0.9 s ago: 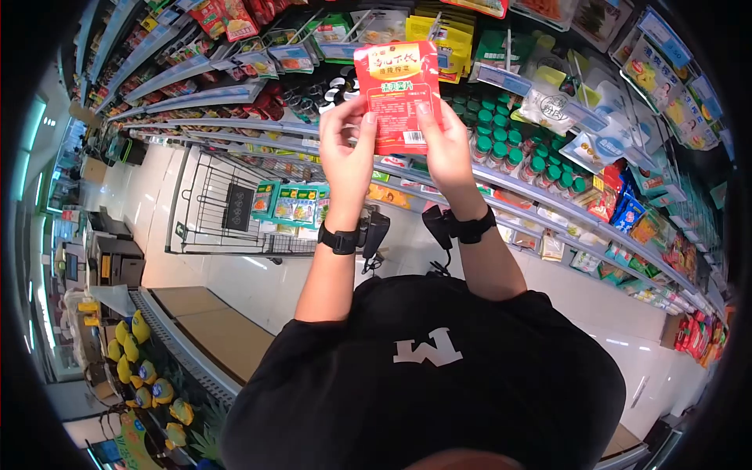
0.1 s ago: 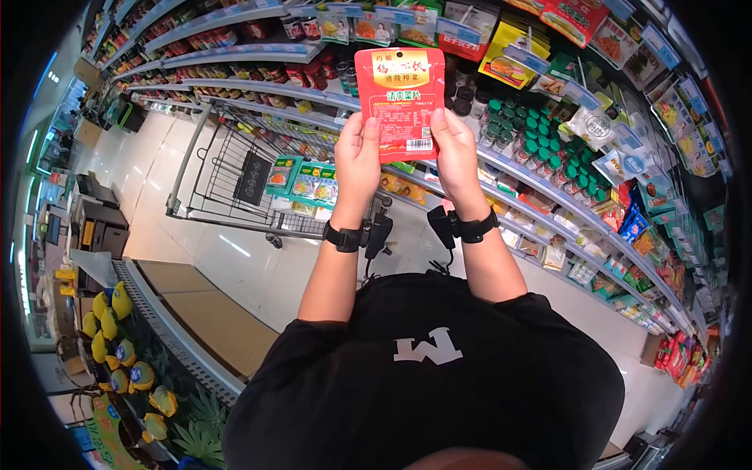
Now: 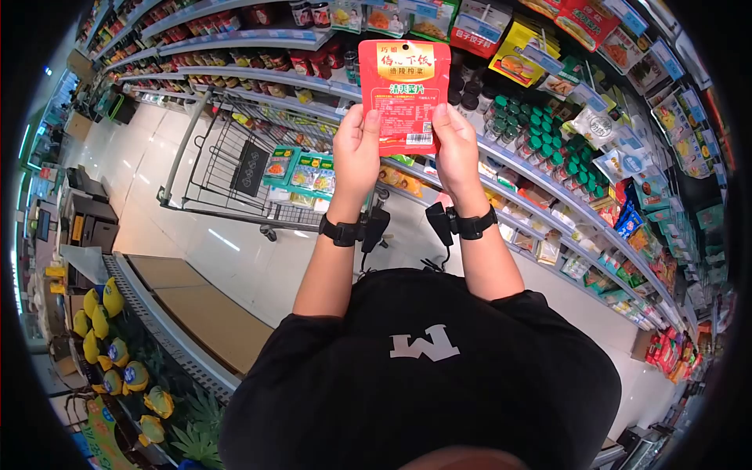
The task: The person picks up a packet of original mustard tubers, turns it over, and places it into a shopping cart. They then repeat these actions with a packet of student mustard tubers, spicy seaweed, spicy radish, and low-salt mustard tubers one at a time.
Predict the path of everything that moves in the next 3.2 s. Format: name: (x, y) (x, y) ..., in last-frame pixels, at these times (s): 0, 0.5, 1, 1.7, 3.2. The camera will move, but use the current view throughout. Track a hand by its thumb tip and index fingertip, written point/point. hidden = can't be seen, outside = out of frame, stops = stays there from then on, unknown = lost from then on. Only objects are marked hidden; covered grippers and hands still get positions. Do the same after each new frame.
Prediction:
red mustard tuber packet: (404, 96) (331, 126) (325, 102) (329, 126) (303, 165)
left hand: (377, 111)/(387, 107) (303, 138)/(320, 133) (297, 112)/(318, 109) (311, 134)/(305, 124) (302, 182)/(301, 179)
right hand: (443, 104)/(417, 103) (366, 128)/(347, 128) (356, 101)/(340, 101) (335, 122)/(331, 124) (309, 171)/(320, 171)

